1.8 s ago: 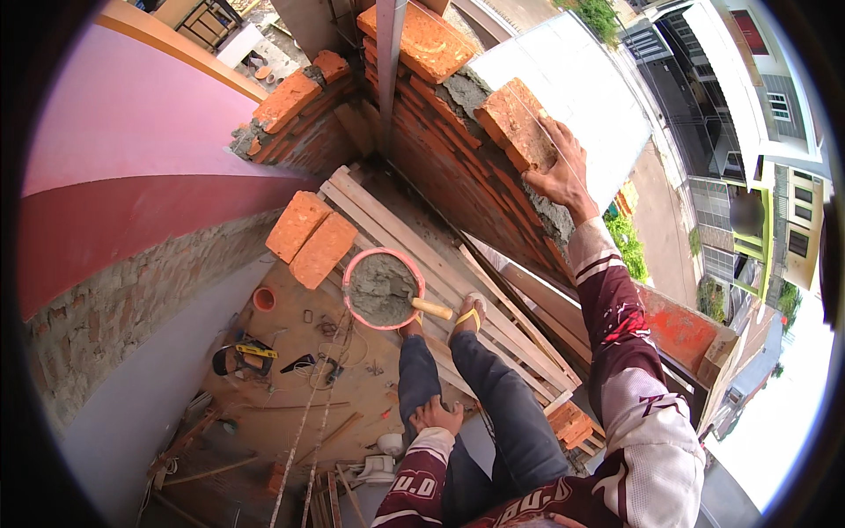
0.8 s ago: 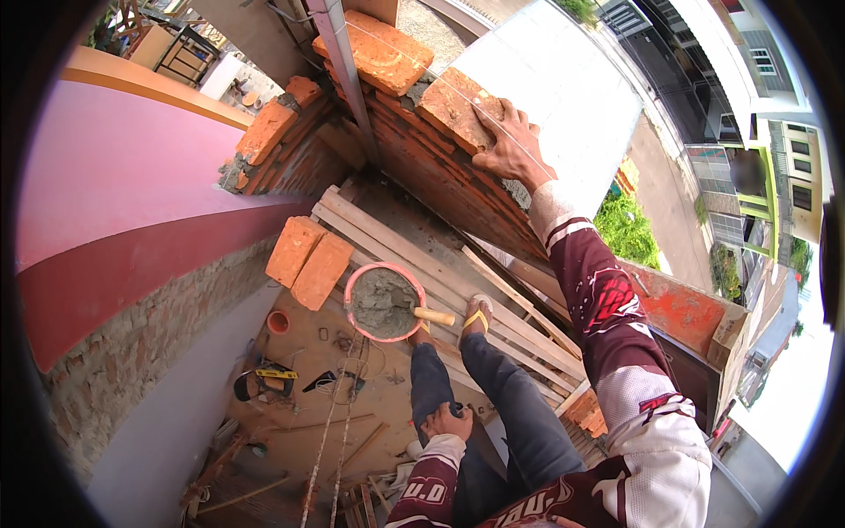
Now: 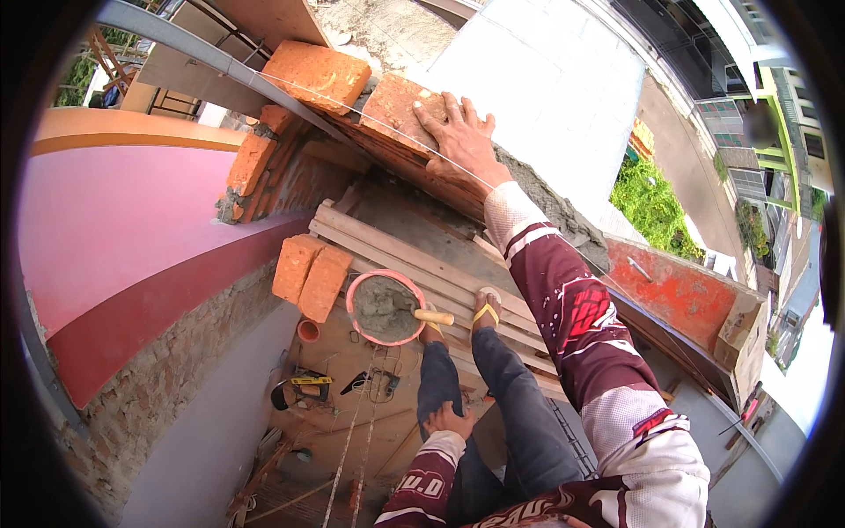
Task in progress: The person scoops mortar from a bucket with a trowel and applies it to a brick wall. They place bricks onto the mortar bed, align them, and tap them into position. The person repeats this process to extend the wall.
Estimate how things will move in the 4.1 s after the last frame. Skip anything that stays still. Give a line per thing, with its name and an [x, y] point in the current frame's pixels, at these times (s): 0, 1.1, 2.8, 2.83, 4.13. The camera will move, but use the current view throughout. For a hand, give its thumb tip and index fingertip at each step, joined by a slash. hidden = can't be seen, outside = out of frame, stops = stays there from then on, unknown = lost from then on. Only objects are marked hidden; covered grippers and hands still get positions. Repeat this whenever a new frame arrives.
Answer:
pale orange brick: [403, 115] [332, 79] [423, 125] stops
bright orange brick: [325, 282] [325, 282] [525, 216] [531, 212] [525, 193]
left hand: [467, 412]/[450, 404] [478, 407]/[461, 402] [455, 430]/[440, 420] [453, 431]/[437, 421] [447, 420]/[431, 406]
right hand: [432, 167]/[417, 109] [326, 87]/[334, 53] [529, 265]/[565, 208] [534, 258]/[570, 204] [510, 227]/[529, 171]

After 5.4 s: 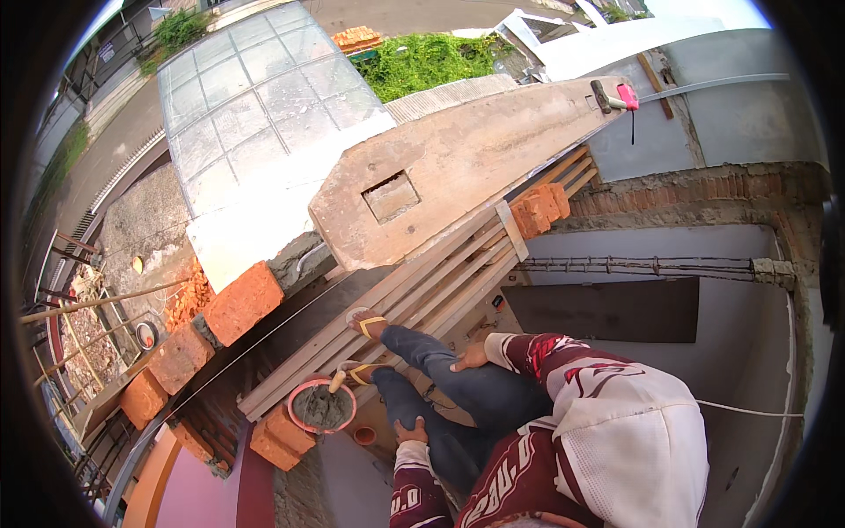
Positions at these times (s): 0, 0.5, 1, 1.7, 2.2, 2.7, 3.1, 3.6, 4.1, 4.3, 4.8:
white-handled hammer: [609, 99] [609, 99] [609, 102] [484, 294] [340, 337] [274, 408] [266, 439] [264, 434] [235, 450] [273, 440] [292, 410]
orange brick piece: [272, 446] [272, 446] [272, 446] [272, 446] [272, 446] [274, 450] [273, 451] [274, 450] [279, 454] [293, 461] [334, 468]
left hand: [422, 418]/[395, 419] [386, 453]/[379, 447] [410, 396]/[398, 395] [379, 412]/[375, 415] [312, 448]/[322, 452] [281, 453]/[288, 448] [280, 448]/[288, 446] [278, 449]/[286, 443] [289, 452]/[293, 444] [296, 454]/[301, 447] [355, 469]/[350, 456]
right hand: [448, 363]/[458, 355] [601, 158]/[608, 149] [618, 107]/[613, 100] [507, 280]/[505, 271] [366, 327]/[372, 311] [288, 401]/[283, 389] [278, 430]/[275, 416] [276, 427]/[273, 413] [268, 457]/[263, 450] [282, 428]/[277, 415] [320, 404]/[319, 391]

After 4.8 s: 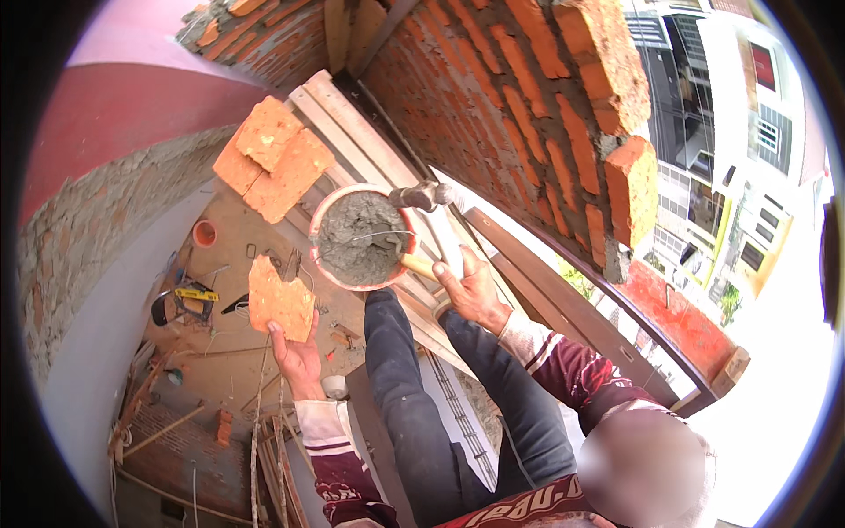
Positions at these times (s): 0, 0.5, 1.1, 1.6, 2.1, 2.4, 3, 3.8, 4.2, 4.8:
white-handled hammer: [441, 227] [511, 359] [490, 390] [498, 389] [504, 389] [560, 335] [593, 286] [657, 236] [654, 218] [653, 211]
orange brick piece: [281, 300] [559, 305] [635, 272] [632, 260] stops
left hand: [268, 322]/[276, 298] [522, 320]/[504, 291] [614, 258]/[594, 239] [610, 240]/[587, 226] [601, 241]/[587, 232] [598, 241]/[583, 235] [595, 238]/[584, 236] [593, 149]/[549, 135] [592, 144]/[564, 135] [592, 150]/[570, 143]
right hand: [432, 266]/[442, 257] [504, 382]/[503, 385] [488, 413]/[483, 415] [495, 409]/[488, 414] [502, 407]/[496, 412] [552, 365]/[545, 361] [581, 313]/[584, 310] [643, 270]/[649, 252] [644, 242]/[644, 225] [641, 239]/[646, 222]

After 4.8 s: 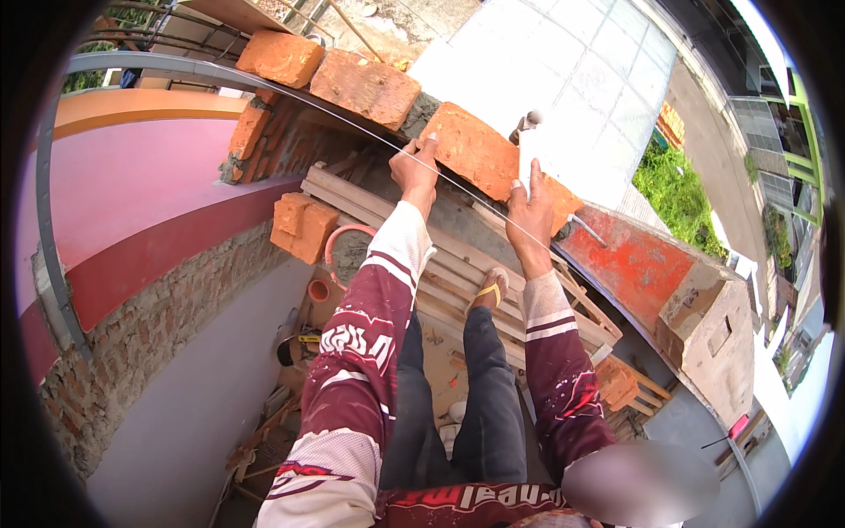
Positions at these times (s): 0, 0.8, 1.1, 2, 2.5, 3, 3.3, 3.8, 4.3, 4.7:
white-handled hammer: [528, 148] [433, 79] [447, 107] [519, 340] [529, 378] [725, 408] [735, 387] hidden hidden hidden
wooden-handled trowel: [394, 269] [394, 269] [394, 269] [394, 269] [394, 269] [394, 269] [394, 269] [394, 269] [398, 280] [363, 266]
left hand: [435, 137]/[429, 141] [382, 109]/[367, 116] [388, 109]/[376, 115] [412, 387]/[382, 372] [401, 367]/[383, 355] [396, 353]/[384, 351] [403, 359]/[393, 357] [427, 395]/[421, 373] [415, 375]/[400, 361] [422, 370]/[410, 362]
right hand: [516, 183]/[538, 162] [432, 112]/[449, 93] [442, 147]/[461, 119] [517, 352]/[524, 354] [535, 402]/[544, 388] [710, 437]/[722, 429] [730, 405]/[747, 390] [441, 347]/[441, 326] [408, 291]/[419, 282] [378, 275]/[385, 264]

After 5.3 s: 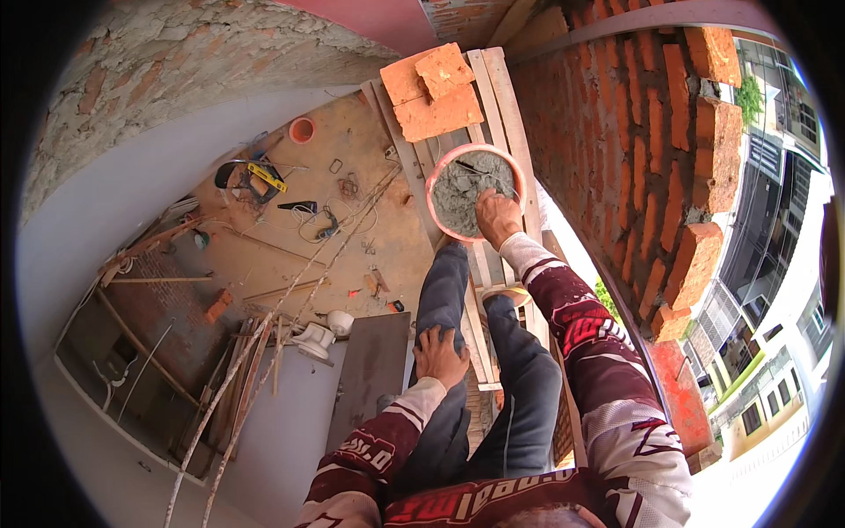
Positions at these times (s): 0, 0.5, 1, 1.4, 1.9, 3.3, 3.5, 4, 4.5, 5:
wooden-handled trowel: [488, 189] [510, 211] [505, 223] [492, 220] [497, 234] [484, 186] [484, 200] [506, 205] [479, 226] [469, 180]
right hand: [486, 209]/[494, 190] [507, 234]/[507, 211] [505, 240]/[506, 221] [498, 225]/[506, 223] [497, 246]/[503, 228] [473, 208]/[480, 199] [472, 229]/[482, 207] [492, 225]/[514, 211] [459, 249]/[484, 224] [458, 208]/[458, 202]

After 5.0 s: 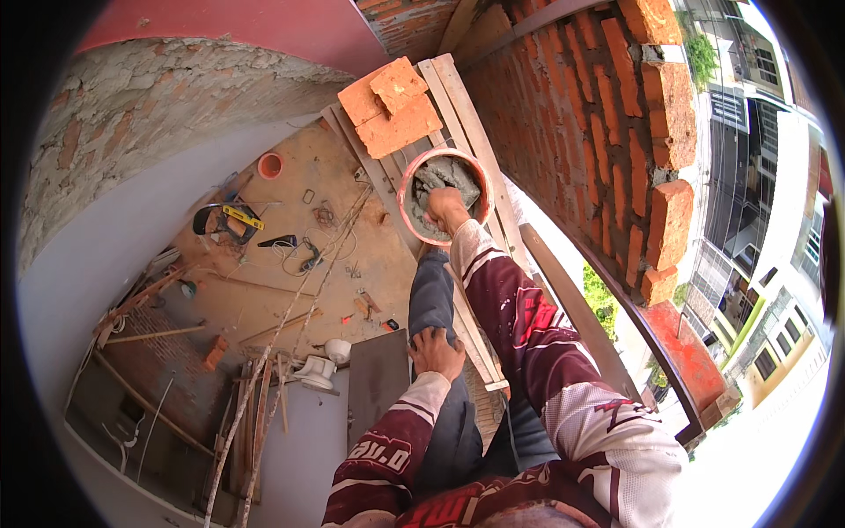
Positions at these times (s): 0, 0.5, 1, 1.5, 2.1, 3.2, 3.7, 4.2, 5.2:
wooden-handled trowel: [438, 186] [467, 250] [476, 194] [443, 231] [488, 232] [481, 229] [462, 231] [482, 222] [479, 207]
right hand: [432, 214]/[432, 209] [464, 247]/[463, 249] [469, 177]/[466, 184] [441, 225]/[436, 229] [497, 243]/[499, 246] [483, 242]/[485, 222] [458, 234]/[465, 229] [487, 240]/[488, 219] [488, 229]/[494, 221]

